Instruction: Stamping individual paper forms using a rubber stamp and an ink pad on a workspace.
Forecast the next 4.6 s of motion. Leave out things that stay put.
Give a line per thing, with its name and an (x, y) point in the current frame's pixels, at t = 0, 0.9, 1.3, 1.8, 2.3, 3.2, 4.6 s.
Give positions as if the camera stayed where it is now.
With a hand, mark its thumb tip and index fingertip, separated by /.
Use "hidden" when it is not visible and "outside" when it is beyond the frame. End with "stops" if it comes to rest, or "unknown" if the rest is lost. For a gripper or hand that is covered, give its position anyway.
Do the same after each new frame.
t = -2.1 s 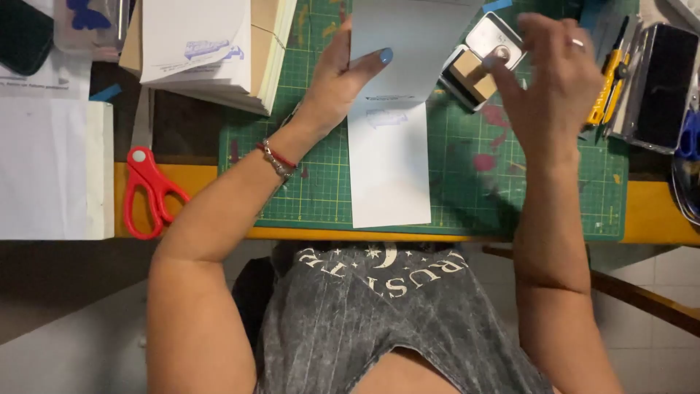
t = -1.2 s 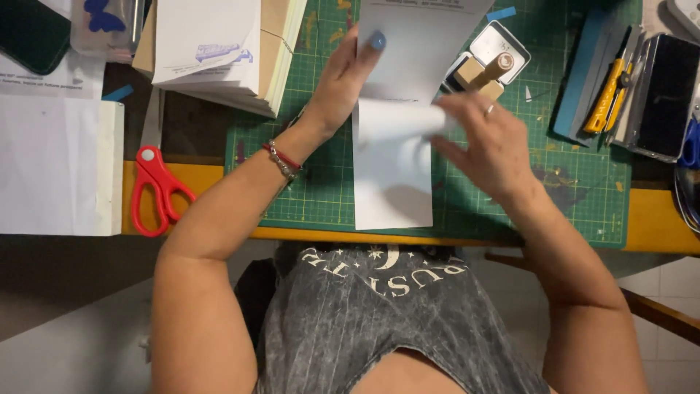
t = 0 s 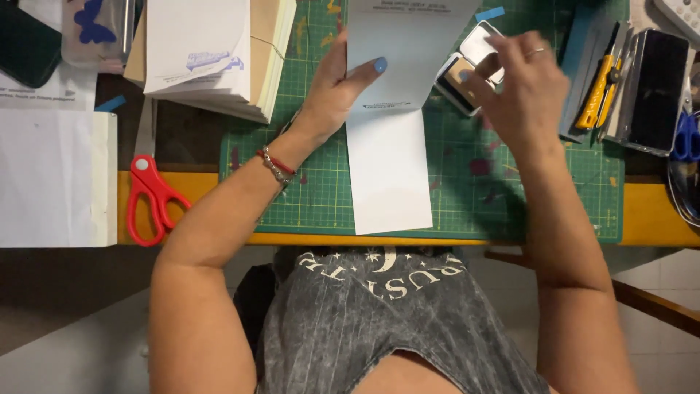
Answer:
wooden rubber stamp: (472, 79) (462, 94) (377, 122) (371, 122) (477, 70) (474, 73) (470, 75)
right hand: (470, 73)/(489, 42) (466, 89)/(487, 90) (383, 119)/(398, 114) (381, 116)/(387, 109) (484, 67)/(505, 56) (413, 195)/(401, 155) (469, 65)/(489, 62)

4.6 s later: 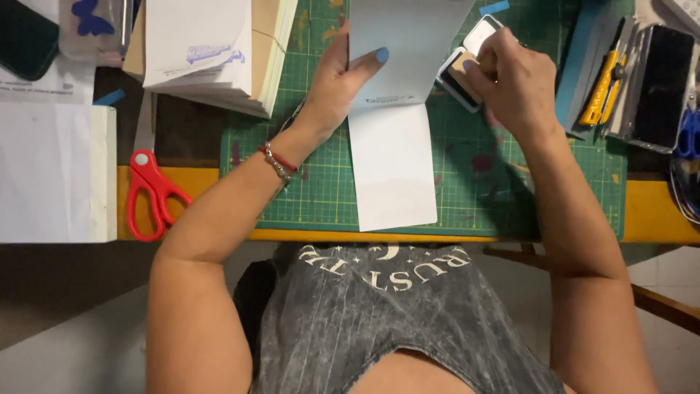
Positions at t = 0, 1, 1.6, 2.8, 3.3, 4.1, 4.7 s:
wooden rubber stamp: (472, 73) (375, 118) (438, 106) (480, 71) (475, 72) (469, 72) (468, 72)
left hand: (384, 51)/(388, 20) (384, 56)/(384, 28) (384, 58)/(386, 29) (385, 58)/(384, 24) (340, 33)/(388, 27) (382, 51)/(391, 23) (383, 52)/(387, 20)
right hand: (471, 63)/(492, 60) (379, 118)/(394, 110) (429, 108)/(458, 98) (413, 185)/(400, 149) (440, 64)/(445, 72) (472, 59)/(492, 55) (467, 66)/(489, 60)

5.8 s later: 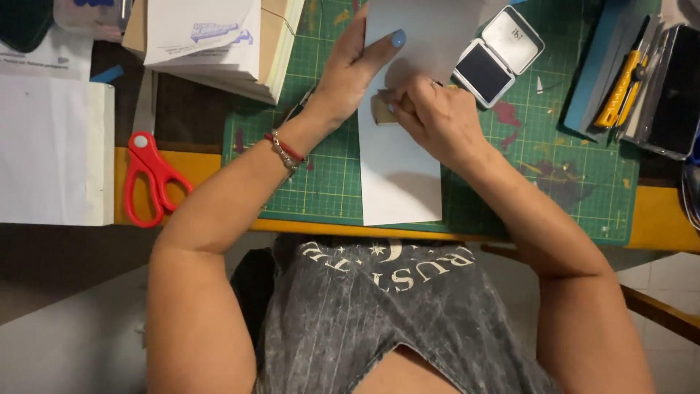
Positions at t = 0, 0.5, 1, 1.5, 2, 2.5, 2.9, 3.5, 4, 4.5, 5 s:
wooden rubber stamp: (388, 108) (420, 108) (480, 61) (503, 64) (503, 64) (503, 64) (503, 64) (503, 64) (503, 64) (487, 61) (490, 66)
left hand: (399, 38)/(404, 6) (398, 38)/(405, 10) (396, 38)/(405, 3) (398, 41)/outside (399, 40)/(406, 1) (400, 36)/(408, 7) (400, 37)/(407, 5) (366, 22)/(369, 1) (404, 41)/(409, 1) stops
right hand: (395, 104)/(415, 97) (417, 106)/(437, 89) (481, 48)/(507, 58) (424, 213)/(406, 150) (423, 188)/(406, 152) (422, 216)/(402, 140) (425, 167)/(413, 128) (458, 68)/(466, 74) (517, 28)/(544, 16) (485, 64)/(506, 55) (488, 66)/(511, 58)

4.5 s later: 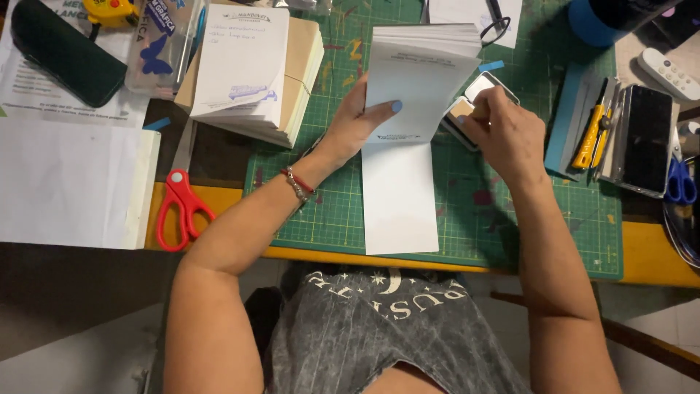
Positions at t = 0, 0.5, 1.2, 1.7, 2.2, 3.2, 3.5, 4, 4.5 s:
wooden rubber stamp: (467, 114) (471, 118) (480, 114) (465, 117) (399, 152) (434, 152) (475, 110) stops
left hand: (399, 103)/(400, 74) (400, 102)/(401, 73) (399, 102)/(399, 76) (399, 104)/(399, 77) (396, 101)/(395, 75) (401, 104)/(401, 78) (396, 102)/(394, 74) (389, 94)/(386, 72) (386, 92)/(384, 69)
right hand: (469, 117)/(485, 110) (472, 118)/(489, 113) (487, 103)/(501, 108) (474, 106)/(486, 109) (405, 150)/(416, 145) (422, 158)/(449, 146) (484, 99)/(497, 102) (446, 145)/(451, 157) (447, 131)/(443, 130)

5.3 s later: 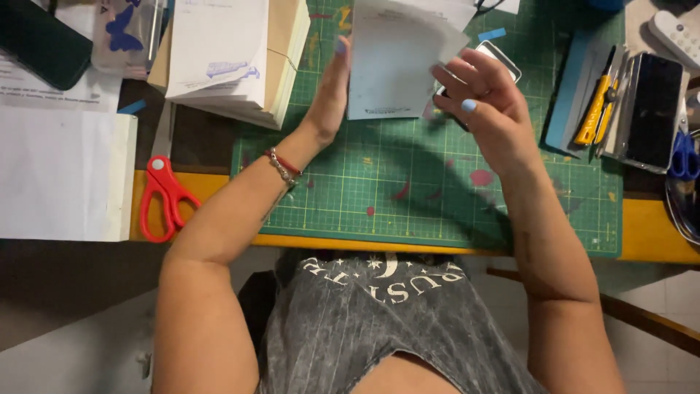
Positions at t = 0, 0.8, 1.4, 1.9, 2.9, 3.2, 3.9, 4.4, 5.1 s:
pad of white printed paper forms: (398, 61) (424, 82) (425, 87) (416, 96) (463, 52) (441, 35) (405, 41) (418, 31) (395, 90)
left hand: (336, 49)/(364, 22) (400, 93)/(388, 45) (396, 101)/(388, 48) (405, 106)/(394, 52) (376, 59)/(361, 3) (377, 52)/(376, 20) (389, 74)/(371, 39) (383, 69)/(378, 47) (373, 97)/(351, 39)
right hand: (467, 105)/(465, 56) (462, 82)/(466, 63) (454, 94)/(488, 39) (459, 91)/(455, 68) (556, 57)/(518, 36) (521, 52)/(508, 34) (427, 95)/(416, 77) (438, 83)/(434, 82) (418, 119)/(423, 91)

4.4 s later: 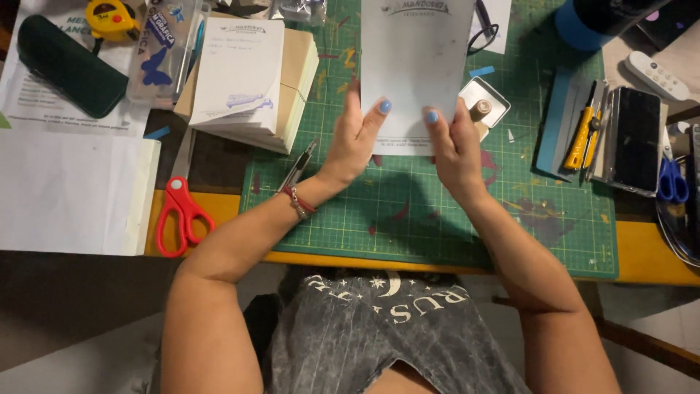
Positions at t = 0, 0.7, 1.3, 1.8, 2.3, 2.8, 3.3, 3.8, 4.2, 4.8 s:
wooden rubber stamp: (477, 118) (477, 118) (477, 118) (463, 116) (468, 110) (464, 115) (464, 116) (467, 113) (397, 155) (392, 158)
pad of white printed paper forms: (413, 68) (395, 118) (388, 133) stops
left hand: (382, 99)/(378, 81) (374, 124)/(355, 75) (397, 155)/(389, 99) (402, 192)/(415, 143) (399, 194)/(413, 145) (398, 195)/(412, 142) (384, 176)/(382, 105) (382, 176)/(390, 118) (376, 184)/(382, 127) (379, 194)/(383, 127)
right hand: (432, 112)/(429, 111) (415, 144)/(420, 120) (479, 94)/(493, 86) (464, 111)/(483, 107) (467, 107)/(485, 105) (464, 112)/(486, 107) (466, 110)/(483, 110) (473, 111)/(487, 105) (406, 156)/(414, 148) (405, 157)/(409, 155)

